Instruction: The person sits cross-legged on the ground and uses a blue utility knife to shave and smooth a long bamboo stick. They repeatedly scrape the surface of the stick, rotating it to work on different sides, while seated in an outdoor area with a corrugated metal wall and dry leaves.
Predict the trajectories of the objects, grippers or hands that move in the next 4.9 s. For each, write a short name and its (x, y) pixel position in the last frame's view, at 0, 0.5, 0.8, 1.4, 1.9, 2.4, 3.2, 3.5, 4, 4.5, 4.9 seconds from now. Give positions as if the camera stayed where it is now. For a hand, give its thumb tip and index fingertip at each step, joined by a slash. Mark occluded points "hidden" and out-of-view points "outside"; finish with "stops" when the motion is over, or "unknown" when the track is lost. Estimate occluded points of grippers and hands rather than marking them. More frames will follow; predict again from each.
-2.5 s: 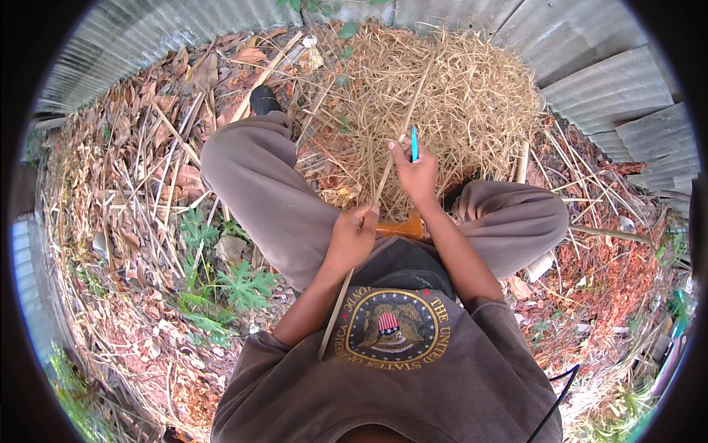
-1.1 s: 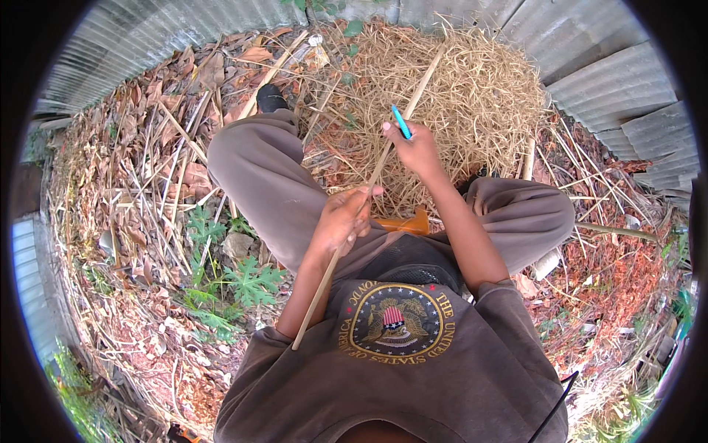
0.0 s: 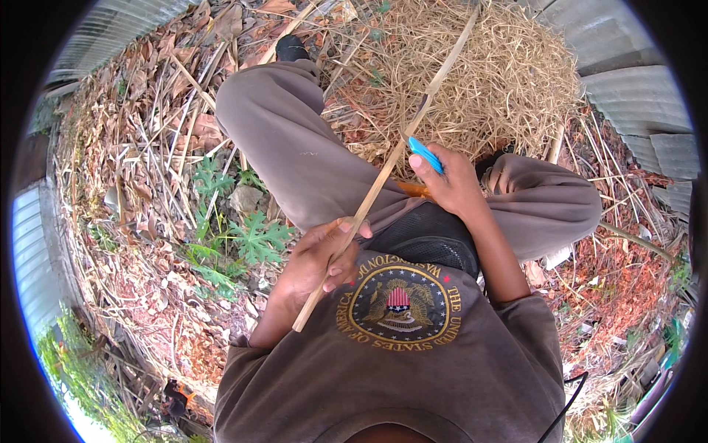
long flat bamboo stick: (389, 166) (407, 154) (411, 148) (416, 149) (415, 148) (390, 131) (403, 134) (396, 128) (419, 143) (414, 142) (402, 136)
blue utility knife: (429, 158) (429, 179) (444, 143) (461, 116) (464, 116) (493, 91) (445, 129) (406, 169) (465, 109) (491, 49) (448, 130)
left hand: (345, 219)/(368, 234) (359, 212)/(376, 234) (371, 209)/(385, 232) (377, 217)/(388, 239) (378, 214)/(386, 235) (338, 196)/(351, 214) (348, 191)/(361, 208) (341, 190)/(354, 205) (376, 205)/(385, 227) (361, 205)/(367, 226) (359, 198)/(367, 221)
right hand: (408, 163)/(425, 171) (404, 182)/(434, 182) (420, 147)/(449, 150) (442, 113)/(462, 128) (445, 117)/(468, 122) (490, 87)/(499, 123) (414, 136)/(436, 153) (383, 177)/(415, 169) (445, 107)/(468, 122) (462, 63)/(496, 62) (446, 126)/(467, 158)

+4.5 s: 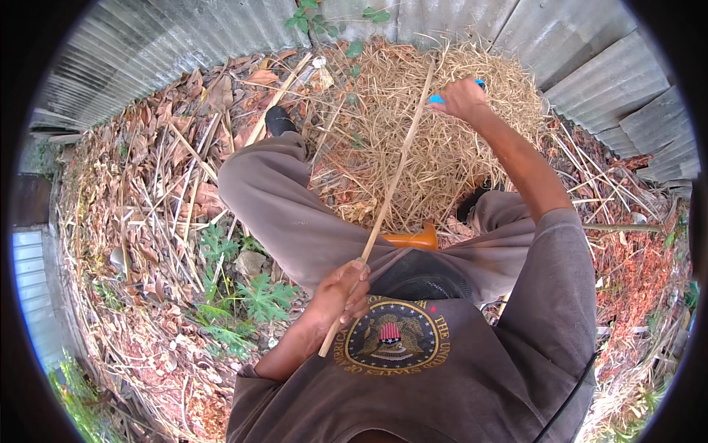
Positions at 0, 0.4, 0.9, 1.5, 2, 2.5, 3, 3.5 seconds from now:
blue utility knife: (448, 96) (419, 181) (421, 191) (422, 159) (428, 178) (414, 225) (424, 178) (454, 119)
left hand: (352, 260)/(358, 277) (348, 253)/(357, 272) (370, 268)/(375, 284) (367, 271)/(369, 286) (368, 272)/(374, 284) (367, 270)/(376, 279) (376, 275)/(381, 283) (366, 279)/(370, 282)
right hand: (424, 117)/(455, 107) (416, 179)/(441, 203) (397, 200)/(423, 206) (408, 171)/(433, 161) (407, 179)/(439, 195) (394, 233)/(419, 229) (405, 179)/(433, 184) (432, 135)/(471, 134)

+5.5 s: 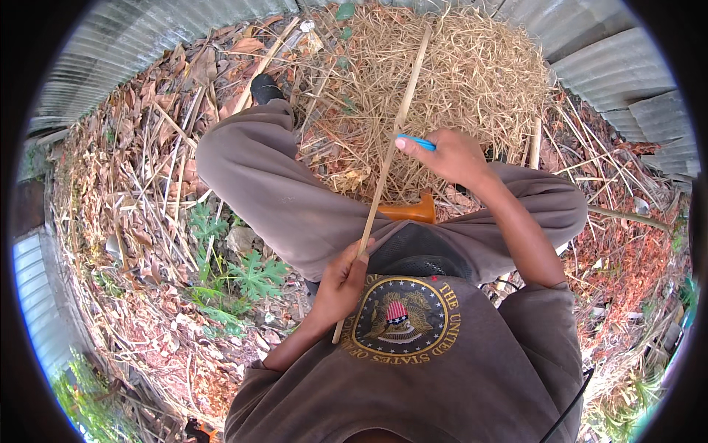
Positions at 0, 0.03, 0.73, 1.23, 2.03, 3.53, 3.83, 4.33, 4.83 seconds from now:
blue utility knife: (426, 145) (420, 165) (407, 171) (414, 130) (416, 132) (424, 145) (425, 128) (409, 185) (423, 131)
left hand: (363, 258)/(371, 246) (363, 258)/(369, 245) (363, 255)/(368, 234) (358, 256)/(362, 243) (358, 257)/(361, 235) (354, 251)/(377, 242) (356, 248)/(375, 241) (352, 248)/(372, 240) (360, 251)/(377, 241)
right hand: (401, 147)/(439, 163) (398, 167)/(434, 181) (383, 181)/(415, 182) (395, 138)/(429, 139) (395, 137)/(432, 144) (399, 150)/(426, 161) (408, 132)/(440, 133) (388, 183)/(418, 194) (404, 132)/(435, 143)

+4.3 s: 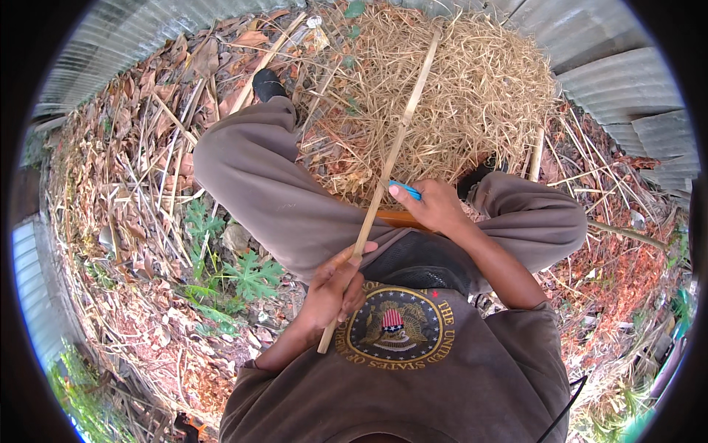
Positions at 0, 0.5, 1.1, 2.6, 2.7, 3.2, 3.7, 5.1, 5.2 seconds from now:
blue utility knife: (413, 193) (428, 138) (419, 160) (407, 183) (404, 180) (425, 136) (501, 128) (430, 138) (409, 166)
right hand: (392, 190)/(420, 201) (409, 138)/(439, 150) (395, 165)/(430, 175) (381, 195)/(410, 192) (379, 190)/(410, 186) (406, 139)/(433, 144) (479, 123)/(505, 146) (400, 149)/(438, 159) (391, 165)/(432, 167)

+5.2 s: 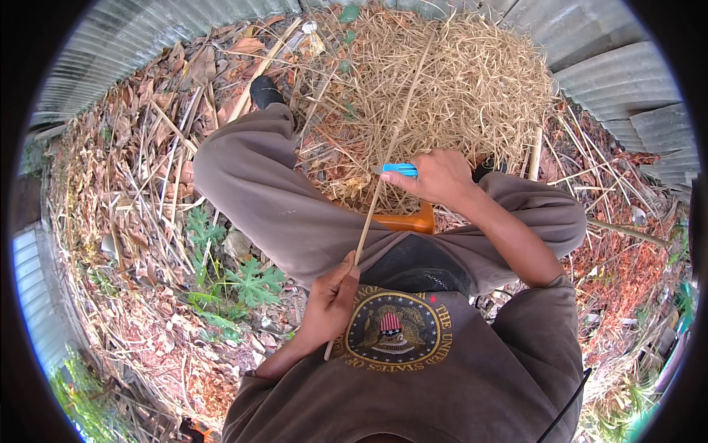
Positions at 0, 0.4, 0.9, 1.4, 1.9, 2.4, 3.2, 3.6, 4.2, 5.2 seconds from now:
long flat bamboo stick: (378, 189) (382, 182) (377, 175) (374, 178) (361, 175) (366, 169) (369, 161) (441, 125) (488, 78) (438, 146)
blue utility knife: (408, 171) (438, 107) (394, 119) (417, 109) (408, 116) (399, 112) (414, 117) (526, 85) (505, 123) (457, 158)
left hand: (358, 270)/(363, 252) (352, 270)/(357, 257) (348, 267)/(351, 252) (342, 261)/(353, 248) (324, 254)/(340, 243) (322, 253)/(339, 243) (295, 300)/(288, 284) (393, 183)/(409, 164) (445, 142)/(445, 152) (417, 192)/(425, 202)
right hand: (389, 170)/(431, 171) (413, 129)/(449, 116) (379, 131)/(398, 133) (396, 112)/(403, 130) (389, 123)/(395, 116) (380, 115)/(387, 118) (382, 119)/(385, 131) (490, 61)/(485, 76) (483, 125)/(494, 127) (431, 176)/(468, 164)

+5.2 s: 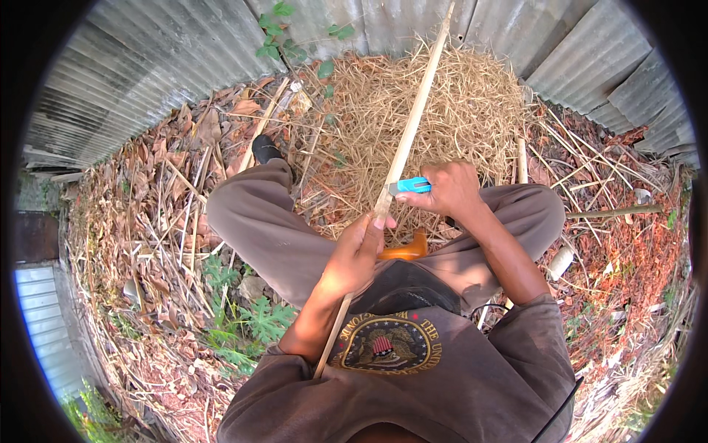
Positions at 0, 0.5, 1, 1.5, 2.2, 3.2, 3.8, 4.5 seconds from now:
long flat bamboo stick: (394, 177) (394, 182) (422, 199) (355, 181) (345, 190) (414, 196) (355, 184) (336, 178)
blue utility knife: (419, 185) (436, 151) (501, 79) (405, 199) (378, 216) (500, 58) (385, 230) (380, 173)
left hand: (380, 219)/(393, 227) (372, 246)/(384, 251) (361, 311)/(371, 313) (327, 254)/(354, 263) (325, 254)/(351, 264) (343, 313)/(366, 328) (325, 253)/(347, 268) (315, 254)/(336, 273)
right hand: (397, 204)/(433, 188) (412, 161)/(446, 160) (478, 70)/(504, 98) (384, 204)/(415, 202) (358, 240)/(396, 209) (475, 51)/(502, 75) (361, 248)/(399, 230) (357, 192)/(398, 169)

